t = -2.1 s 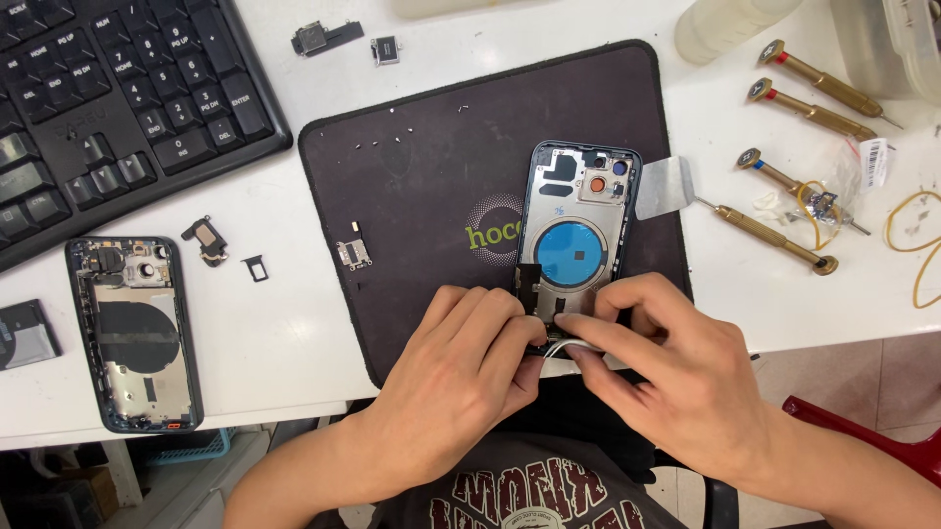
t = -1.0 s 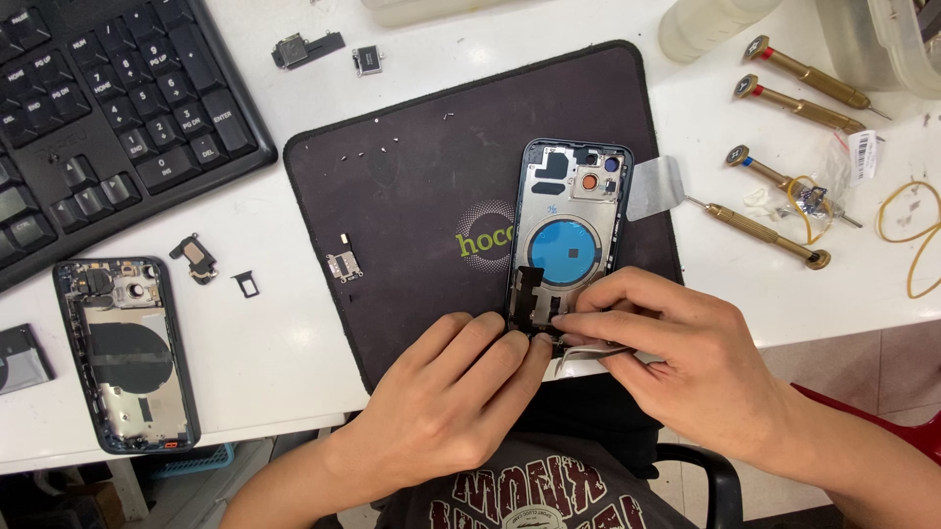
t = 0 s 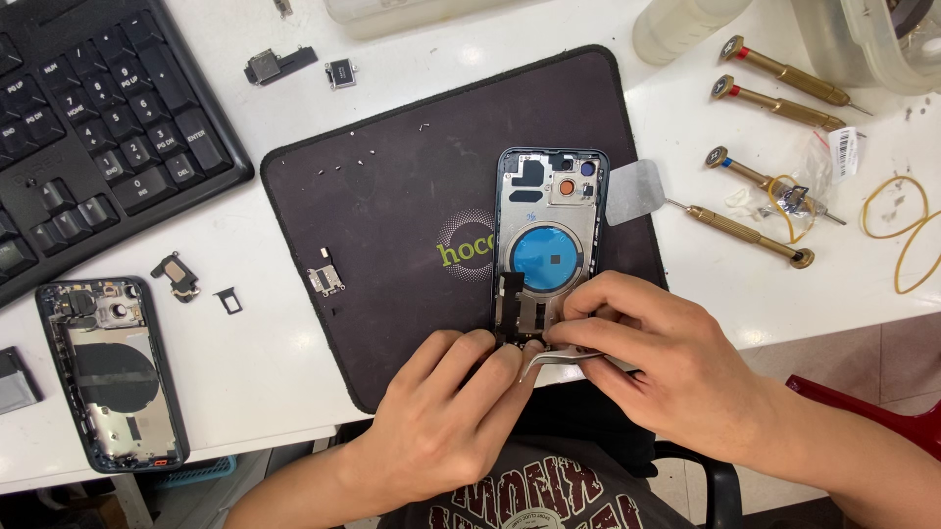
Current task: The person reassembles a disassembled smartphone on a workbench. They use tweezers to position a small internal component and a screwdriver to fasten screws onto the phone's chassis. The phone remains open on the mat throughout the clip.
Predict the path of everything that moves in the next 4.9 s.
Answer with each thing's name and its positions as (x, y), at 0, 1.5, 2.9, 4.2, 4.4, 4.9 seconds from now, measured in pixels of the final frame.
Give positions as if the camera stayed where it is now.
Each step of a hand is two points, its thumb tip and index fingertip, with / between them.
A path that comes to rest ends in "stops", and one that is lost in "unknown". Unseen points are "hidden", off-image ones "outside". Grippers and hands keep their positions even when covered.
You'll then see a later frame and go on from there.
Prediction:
curved metal tweezers: (568, 356) (592, 431) (585, 427) (574, 436) (573, 438) (585, 434)
left hand: (517, 389)/(527, 354) (472, 402)/(487, 358) (482, 404)/(496, 367) (486, 409)/(502, 369) (491, 401)/(503, 368) (488, 397)/(498, 369)
right hand: (582, 364)/(557, 336) (569, 402)/(550, 372) (557, 387)/(548, 360) (568, 389)/(543, 358) (565, 385)/(542, 360) (568, 393)/(549, 361)

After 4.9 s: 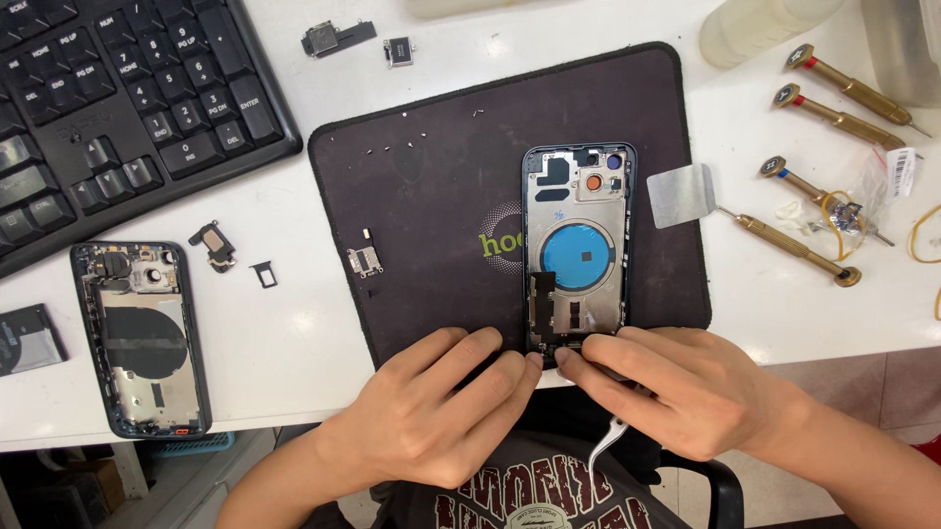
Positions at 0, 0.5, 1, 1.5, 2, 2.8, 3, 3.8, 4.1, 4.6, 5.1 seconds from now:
phone chassis with blue disc: (578, 256) (578, 255) (576, 257) (575, 251) (573, 249) (576, 250) (585, 252) (593, 254) (591, 262) (593, 268) (597, 253)
curved metal tweezers: (613, 432) (608, 432) (610, 432) (612, 431) (628, 417) (651, 418) (699, 396) (773, 346) (754, 338) (711, 295) (707, 318)
left hand: (518, 388)/(530, 360) (519, 385)/(530, 355) (516, 385)/(529, 350) (517, 378)/(530, 340) (539, 376)/(533, 338) (535, 374)/(531, 334) (531, 378)/(535, 338) (523, 401)/(531, 355) (530, 397)/(533, 357) (531, 387)/(532, 351) (592, 377)/(623, 343)
right hand: (596, 390)/(579, 357) (587, 385)/(573, 352) (587, 386)/(576, 353) (587, 386)/(572, 348) (591, 377)/(589, 335) (602, 366)/(600, 330) (641, 338)/(649, 305) (721, 312)/(751, 269) (706, 316)/(721, 274) (685, 292)/(693, 257) (690, 316)/(690, 286)

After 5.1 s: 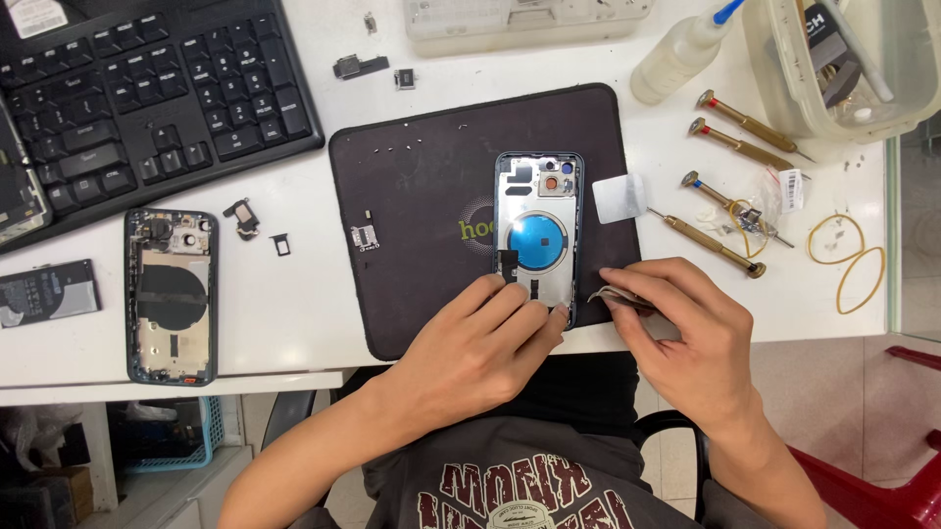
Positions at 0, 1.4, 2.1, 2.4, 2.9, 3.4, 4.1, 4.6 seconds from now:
phone chassis with blue disc: (537, 240) (539, 241) (538, 241) (538, 243) (536, 243) (537, 248) (503, 295) (466, 289)
curved metal tweezers: (626, 298) (610, 302) (612, 300) (610, 300) (615, 304) (806, 218) (831, 238) (831, 238)
brass screwdriver with black band: (709, 242) (709, 242) (709, 242) (709, 242) (709, 242) (709, 242) (699, 248) (511, 166)
left hand: (534, 342)/(556, 310) (536, 342)/(567, 310) (540, 345)/(560, 306) (536, 344)/(562, 306) (534, 341)/(563, 306) (465, 286)/(549, 228) (486, 306)/(514, 247) (469, 341)/(450, 248)
right hand: (615, 301)/(610, 270) (608, 303)/(598, 269) (607, 304)/(602, 272) (606, 304)/(601, 272) (607, 309)/(603, 274) (813, 238)/(824, 213) (692, 248)/(705, 233) (491, 173)/(494, 153)

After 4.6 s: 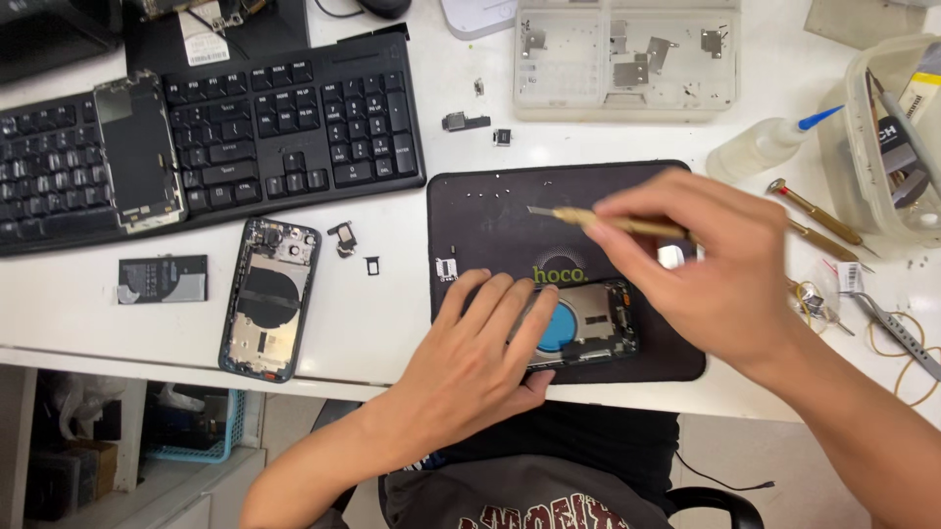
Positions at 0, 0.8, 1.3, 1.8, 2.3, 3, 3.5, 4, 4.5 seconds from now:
phone chassis with blue disc: (551, 326) (558, 322) (556, 312) (556, 312) (556, 312) (556, 312) (556, 312) (556, 312) (568, 316)
brass screwdriver with black band: (620, 223) (569, 177) (622, 295) (617, 297) (636, 273) (601, 269) (599, 269) (599, 275) (695, 371)
tiny screw: (497, 175) (509, 179) (544, 319) (537, 320) (545, 313) hidden hidden hidden hidden
left hand: (542, 376)/(545, 287) (557, 380)/(549, 298) (537, 315)/(522, 282) (530, 315)/(523, 302) (533, 316)/(523, 306) (535, 316)/(528, 306) (536, 316)/(526, 306) (536, 312)/(533, 285) (569, 378)/(590, 287)
right hand: (603, 227)/(610, 210) (556, 184)/(563, 172) (610, 306)/(604, 296) (608, 312)/(603, 303) (626, 295)/(639, 259) (595, 298)/(643, 225) (592, 296)/(638, 223) (587, 301)/(630, 253) (678, 365)/(736, 383)

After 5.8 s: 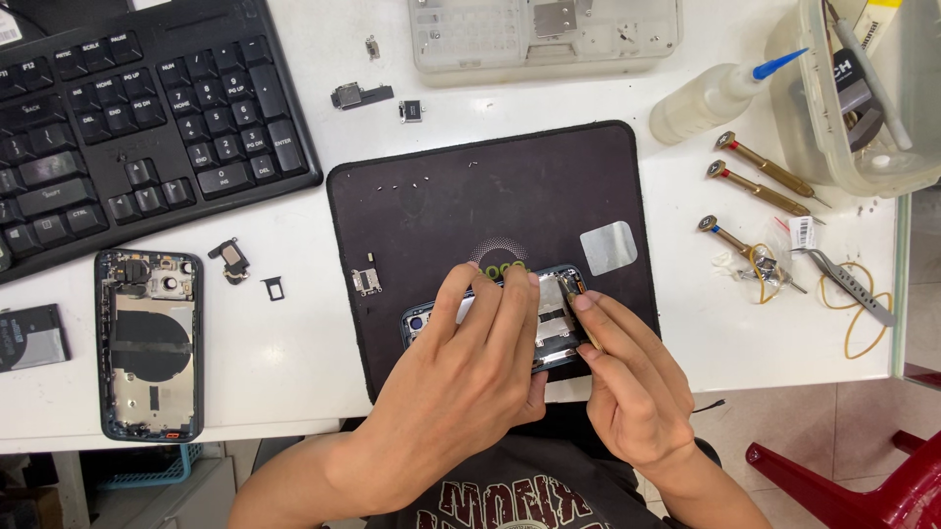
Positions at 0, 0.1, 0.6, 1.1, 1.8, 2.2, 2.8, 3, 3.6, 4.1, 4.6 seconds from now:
phone chassis with blue disc: (500, 325) (498, 324) (500, 323) (497, 325) (500, 324) (501, 327) (500, 331) (510, 333) (508, 371) (557, 353) (562, 345)
brass screwdriver with black band: (600, 338) (598, 337) (597, 362) (591, 344) (586, 340) (588, 350) (661, 368) (716, 353) (701, 339) (707, 327) (719, 324)
left hand: (536, 378)/(503, 286) (537, 378)/(502, 286) (536, 379)/(497, 296) (532, 375)/(501, 292) (532, 373)/(493, 303) (535, 376)/(499, 297) (529, 375)/(526, 283) (553, 359)/(495, 268) (453, 335)/(552, 281) (504, 407)/(492, 311) (508, 423)/(468, 301)
right hand: (588, 332)/(602, 344) (586, 336)/(595, 339) (569, 359)/(560, 342) (588, 352)/(588, 327) (582, 355)/(571, 326) (588, 365)/(570, 328) (671, 387)/(679, 383) (746, 381)/(754, 343) (748, 342)/(726, 312) (753, 330)/(734, 309) (763, 322)/(741, 304)

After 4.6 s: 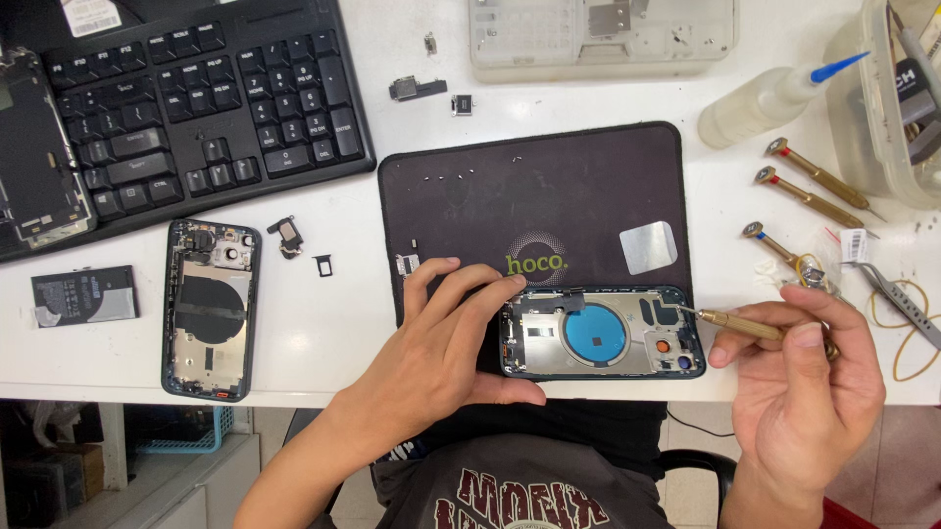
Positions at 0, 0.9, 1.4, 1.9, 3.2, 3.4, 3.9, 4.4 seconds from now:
phone chassis with blue disc: (600, 334) (592, 324) (581, 322) (579, 318) (579, 318) (579, 318) (594, 321) (597, 320)
brass screwdriver with black band: (759, 329) (552, 171) (464, 142) (583, 258) (566, 278) (575, 286) (587, 380) (563, 364)
tiny screw: (397, 163) (397, 163) (406, 168) (498, 290) (495, 309) (490, 315) hidden hidden
left hand: (539, 405)/(511, 283) (541, 400)/(520, 293) (520, 377)/(490, 348) (474, 303)/(448, 282) (479, 308)/(468, 292) (502, 323)/(476, 272) (529, 380)/(512, 288) (542, 387)/(508, 287)
right hand: (806, 330)/(784, 311) (554, 173)/(550, 128) (458, 148)/(445, 113) (588, 255)/(589, 204) (569, 283)/(563, 237) (590, 294)/(586, 248) (590, 396)/(605, 399) (558, 369)/(558, 366)

